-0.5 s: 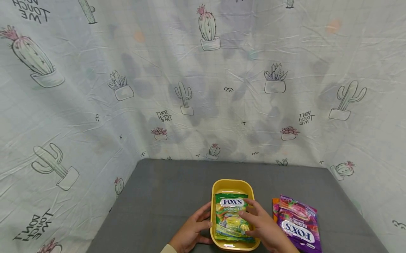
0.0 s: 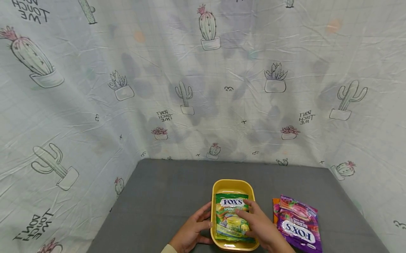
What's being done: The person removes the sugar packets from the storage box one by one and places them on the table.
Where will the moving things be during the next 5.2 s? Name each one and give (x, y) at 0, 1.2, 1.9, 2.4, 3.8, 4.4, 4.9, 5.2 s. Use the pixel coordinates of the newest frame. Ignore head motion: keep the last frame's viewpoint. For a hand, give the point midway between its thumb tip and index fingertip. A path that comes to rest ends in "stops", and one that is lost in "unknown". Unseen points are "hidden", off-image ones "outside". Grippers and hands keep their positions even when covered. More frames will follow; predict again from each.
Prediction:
green Fox's candy packet: (233, 218) (233, 218) (232, 217) (229, 216) (235, 214) (251, 207) (272, 203) (282, 206)
right hand: (239, 205) (241, 206) (238, 205) (232, 205) (243, 204) (262, 199) (285, 197) (297, 199)

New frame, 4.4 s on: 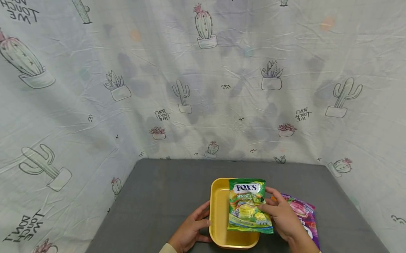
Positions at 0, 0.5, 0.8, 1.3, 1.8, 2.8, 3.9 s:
green Fox's candy packet: (249, 205) (270, 202) (280, 204) (297, 210) (303, 216) (302, 220) (305, 220)
right hand: (260, 197) (283, 195) (295, 197) (311, 203) (319, 210) (318, 217) unknown

